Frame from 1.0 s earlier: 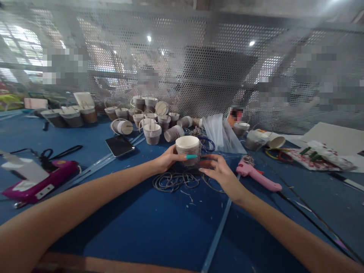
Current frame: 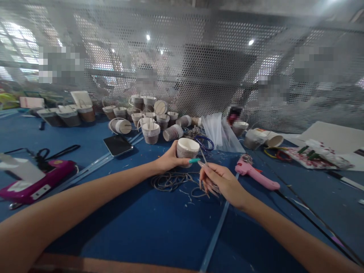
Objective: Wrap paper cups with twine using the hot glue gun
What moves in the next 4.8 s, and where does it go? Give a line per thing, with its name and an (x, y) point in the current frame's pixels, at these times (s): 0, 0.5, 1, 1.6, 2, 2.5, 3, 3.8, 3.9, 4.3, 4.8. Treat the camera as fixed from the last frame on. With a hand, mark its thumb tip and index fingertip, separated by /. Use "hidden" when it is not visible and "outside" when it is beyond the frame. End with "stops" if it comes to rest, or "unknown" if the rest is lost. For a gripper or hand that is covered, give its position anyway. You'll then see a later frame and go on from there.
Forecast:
twine-wrapped paper cup: (188, 151) (188, 150) (188, 151) (189, 151) (188, 151) (191, 152) (190, 152) (189, 150) (190, 150) (187, 150) (180, 144)
left hand: (193, 161)/(188, 144) (194, 163)/(189, 145) (194, 165)/(187, 143) (194, 165)/(191, 146) (194, 166)/(190, 145) (193, 165)/(191, 146) (195, 165)/(191, 146) (194, 162)/(189, 144) (194, 162)/(189, 144) (193, 161)/(187, 144) (188, 151)/(180, 139)
right hand: (202, 165)/(203, 180) (201, 165)/(202, 180) (200, 166)/(201, 183) (200, 166)/(202, 182) (199, 167)/(201, 184) (199, 168)/(201, 184) (196, 169)/(198, 186) (196, 170)/(196, 177) (196, 171)/(197, 178) (196, 173)/(197, 178) (191, 179)/(194, 186)

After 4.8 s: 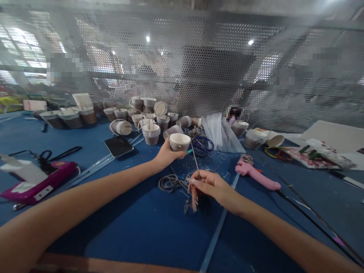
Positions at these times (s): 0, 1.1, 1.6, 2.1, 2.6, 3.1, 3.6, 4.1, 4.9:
twine-wrapped paper cup: (180, 145) (180, 148) (182, 148) (183, 149) (187, 152) stops
pink hot glue gun: (253, 171) (244, 166) (248, 169) (249, 140) (226, 159) (226, 159) (227, 158) (229, 157) (229, 155)
length of grey twine: (181, 184) (191, 182) stops
left hand: (188, 152)/(180, 140) (171, 151)/(184, 143) (173, 151)/(185, 145) (186, 156)/(187, 145) (191, 162)/(187, 147) (192, 162)/(187, 147) (193, 160)/(187, 147) stops
right hand: (191, 180)/(194, 187) (237, 182)/(244, 170) (264, 185)/(257, 172) (238, 144)/(242, 150) (212, 168)/(214, 168) (211, 165)/(213, 167) (212, 164)/(220, 172) (213, 162)/(227, 175) (215, 160)/(225, 169)

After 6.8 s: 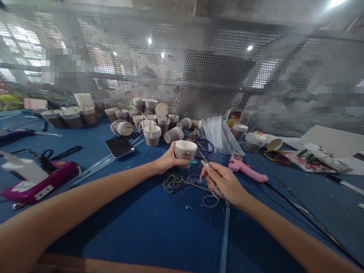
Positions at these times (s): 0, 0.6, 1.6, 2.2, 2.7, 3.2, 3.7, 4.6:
left hand: (190, 163)/(184, 146) (193, 165)/(189, 149) (190, 164)/(189, 146) (193, 166)/(188, 147) (193, 164)/(187, 147) (193, 163)/(188, 147) (181, 154)/(183, 145) (184, 166)/(187, 145)
right hand: (205, 165)/(203, 177) (205, 166)/(202, 179) (203, 167)/(202, 179) (201, 170)/(201, 180) (201, 171)/(199, 182) (200, 171)/(200, 183) (213, 203)/(205, 197) (204, 166)/(202, 165)

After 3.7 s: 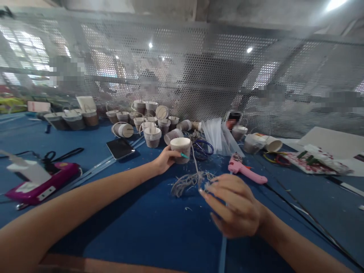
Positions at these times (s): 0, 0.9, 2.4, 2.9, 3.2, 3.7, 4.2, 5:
twine-wrapped paper cup: (181, 149) (184, 154) (182, 148) (182, 151) (184, 150) (187, 155) stops
pink hot glue gun: (243, 169) (243, 169) (243, 169) (236, 166) (237, 149) (232, 157) (225, 162) (228, 159)
left hand: (181, 156)/(182, 146) (183, 167)/(186, 146) (180, 155)/(182, 143) (174, 152)/(188, 146) (182, 152)/(188, 148) (193, 161)/(191, 152) (196, 165)/(192, 153) (195, 160)/(192, 152)
right hand: (211, 203)/(204, 198) (203, 167)/(201, 166) (231, 156)/(236, 149) (239, 175)/(246, 165) (235, 155)/(249, 148) (223, 161)/(219, 167) (215, 167)/(213, 171) (217, 165)/(218, 171)

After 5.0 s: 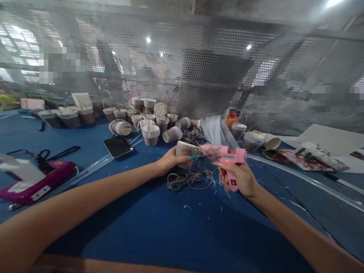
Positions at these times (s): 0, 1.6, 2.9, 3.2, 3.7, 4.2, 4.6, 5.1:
pink hot glue gun: (227, 157) hidden (252, 171) stops
length of grey twine: (189, 180) (189, 180) (199, 192) stops
left hand: (194, 158)/(191, 150) (189, 154)/(185, 144) (193, 165)/(190, 148) (193, 164)/(191, 149) (192, 164)/(189, 147) (192, 165)/(191, 148) (195, 168)/(193, 150) (196, 171)/(191, 149)

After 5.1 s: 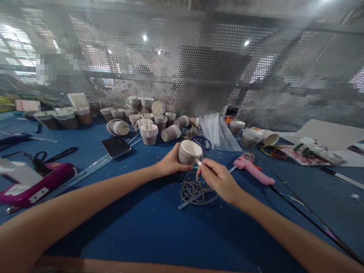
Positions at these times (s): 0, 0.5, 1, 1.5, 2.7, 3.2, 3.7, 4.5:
twine-wrapped paper cup: (190, 152) (191, 152) (193, 153) (191, 153) (179, 146) (180, 148) (180, 149) (185, 152)
pink hot glue gun: (250, 168) (250, 168) (250, 168) (250, 168) (250, 168) (244, 164) (245, 143) (218, 159)
length of grey twine: (198, 190) (198, 190) (198, 190) (197, 190) (189, 185) (189, 185) (184, 184) (181, 185)
left hand: (194, 169)/(189, 147) (195, 167)/(189, 146) (195, 168)/(191, 148) (194, 170)/(190, 148) (174, 152)/(183, 144) (175, 153)/(183, 145) (188, 155)/(184, 145) (191, 162)/(183, 147)
right hand: (199, 165)/(199, 177) (198, 165)/(198, 176) (197, 167)/(197, 176) (197, 167)/(196, 176) (225, 155)/(231, 147) (240, 170)/(244, 162) (239, 143)/(239, 152) (205, 164)/(219, 179)

